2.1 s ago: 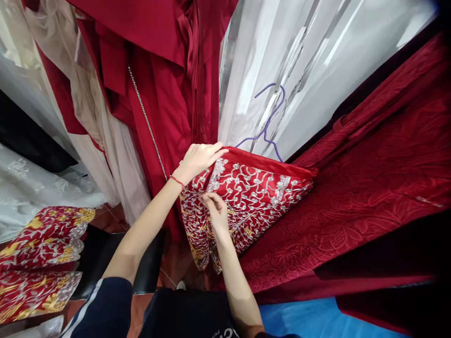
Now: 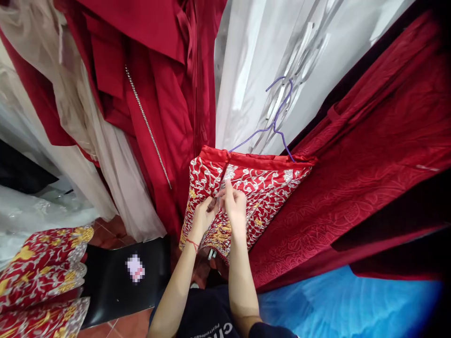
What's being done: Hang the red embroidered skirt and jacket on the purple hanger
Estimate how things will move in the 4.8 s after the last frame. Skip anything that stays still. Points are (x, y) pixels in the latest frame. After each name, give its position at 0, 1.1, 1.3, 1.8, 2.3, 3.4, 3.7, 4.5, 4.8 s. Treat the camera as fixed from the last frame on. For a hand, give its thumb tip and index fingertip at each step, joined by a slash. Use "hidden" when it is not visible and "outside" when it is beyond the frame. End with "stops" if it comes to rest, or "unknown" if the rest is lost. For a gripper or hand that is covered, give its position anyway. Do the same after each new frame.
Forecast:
red embroidered skirt: (240, 197) (236, 196) (233, 197) (231, 199) (228, 202) (244, 199) (237, 194) stops
left hand: (219, 205)/(216, 208) (217, 205)/(214, 209) (217, 204)/(214, 209) (219, 203)/(214, 208) (218, 203)/(215, 209) (235, 168)/(232, 175) (208, 190)/(211, 203) (230, 157)/(227, 161) (220, 163)/(218, 165)
right hand: (226, 181)/(217, 195) (221, 181)/(222, 183) (223, 182)/(221, 181) (231, 162)/(229, 160) (228, 156)/(230, 156) (291, 207)/(279, 213) (229, 220)/(231, 212) (222, 173)/(219, 174) (225, 178)/(221, 178)

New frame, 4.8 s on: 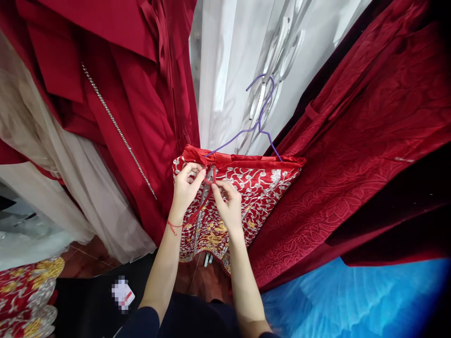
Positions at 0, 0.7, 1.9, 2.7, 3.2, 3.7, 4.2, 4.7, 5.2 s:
red embroidered skirt: (229, 202) (226, 204) (228, 205) (227, 202) (229, 201) (224, 209) (223, 208) (225, 207) (230, 196)
left hand: (207, 169)/(205, 172) (206, 188)/(205, 185) (211, 198)/(212, 199) (207, 193)/(207, 194) (208, 190)/(208, 199) (187, 162)/(189, 168) (178, 155)/(177, 155) (191, 151)/(191, 156) (181, 142)/(182, 154)
right hand: (213, 186)/(209, 186) (201, 198)/(202, 200) (210, 183)/(221, 191) (232, 196)/(236, 205) (210, 194)/(214, 181) (244, 174)/(241, 175) (287, 171)/(287, 165) (299, 163)/(297, 163) (282, 150)/(276, 149)

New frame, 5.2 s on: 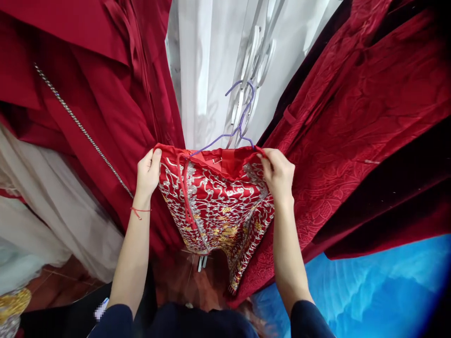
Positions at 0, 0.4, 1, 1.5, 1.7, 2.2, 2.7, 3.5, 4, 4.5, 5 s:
red embroidered skirt: (215, 205) (216, 205) (217, 206) (224, 204) (222, 206) (220, 211) (217, 220) (213, 217) (216, 216) (216, 216) (218, 209)
left hand: (160, 150)/(163, 162) (167, 149)/(168, 160) (175, 152)/(174, 160) (193, 164)/(188, 160) (192, 162)/(190, 164) (191, 168)/(189, 170) (179, 160)/(181, 163) (175, 157)/(177, 156) (203, 175)/(200, 172) (194, 161)/(195, 165) (180, 162)/(180, 163)
right hand: (263, 155)/(258, 154) (287, 156)/(285, 157) (285, 161)/(285, 160) (193, 163)/(197, 166) (194, 164)/(198, 167) (192, 168)/(195, 171) (209, 168)/(209, 173) (210, 177)/(206, 180) (198, 168)/(191, 167) (202, 161)/(200, 161) (216, 162)/(214, 162)

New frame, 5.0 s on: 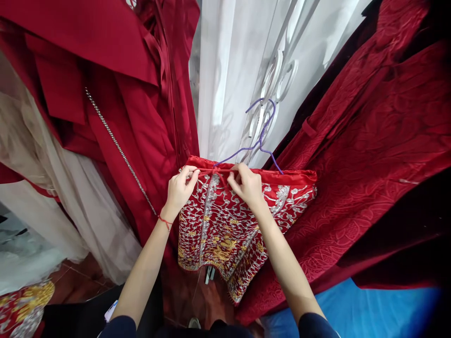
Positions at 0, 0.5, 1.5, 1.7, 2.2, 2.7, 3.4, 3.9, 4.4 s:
red embroidered skirt: (235, 221) (233, 222) (233, 221) (232, 220) (233, 219) (235, 221) (237, 219) (141, 281) (141, 281)
left hand: (199, 172)/(198, 173) (195, 166)/(195, 167) (185, 165)/(186, 164) (185, 162)/(185, 161) (209, 171)/(206, 172) (216, 170)/(213, 167) (194, 161)/(194, 163) (182, 201)/(174, 193) (129, 319)/(141, 309)
right hand: (233, 173)/(232, 173) (239, 170)/(241, 171) (251, 173)/(253, 177) (258, 165)/(263, 170) (211, 177)/(219, 177) (223, 172)/(221, 173) (307, 179)/(306, 178) (309, 202)/(324, 189) (191, 288)/(187, 287)

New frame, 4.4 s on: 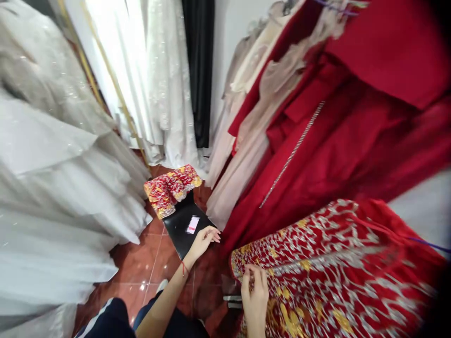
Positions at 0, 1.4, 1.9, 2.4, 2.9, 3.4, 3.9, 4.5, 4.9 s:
red and gold embroidered jacket: (171, 189) (171, 184) (161, 180) (160, 176) (151, 208) (164, 243) (205, 268) (245, 311) (262, 253)
left hand: (217, 229)/(220, 234) (153, 174)/(160, 179) (150, 167)/(156, 169) (161, 169)/(165, 168) (158, 187)/(159, 185) (173, 210)/(166, 218) (202, 252)/(210, 241) (239, 264)/(237, 266) (266, 218)/(267, 212)
right hand: (249, 271)/(245, 267) (161, 177)/(165, 177) unknown

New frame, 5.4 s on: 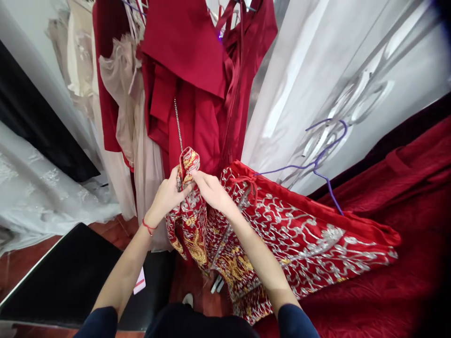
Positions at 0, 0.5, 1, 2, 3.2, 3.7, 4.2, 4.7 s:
red embroidered skirt: (289, 239) (277, 240) (266, 232) stops
red and gold embroidered jacket: (189, 208) (202, 184) (226, 179) (236, 182) (240, 174) (244, 174) (246, 171) (248, 161)
left hand: (193, 185)/(184, 166) (217, 145)/(212, 135) (255, 144)/(247, 131) (288, 164)/(261, 154) (288, 165)/(272, 161) (274, 165)/(266, 160) (254, 166)/(241, 150) (252, 131)/(255, 131)
right hand: (196, 168)/(193, 182) (237, 179)/(238, 183) (332, 167)/(323, 169) (299, 173)/(304, 185) (286, 181)/(300, 191) (308, 190)/(304, 195) (311, 173)/(315, 184) (321, 181)/(323, 179)

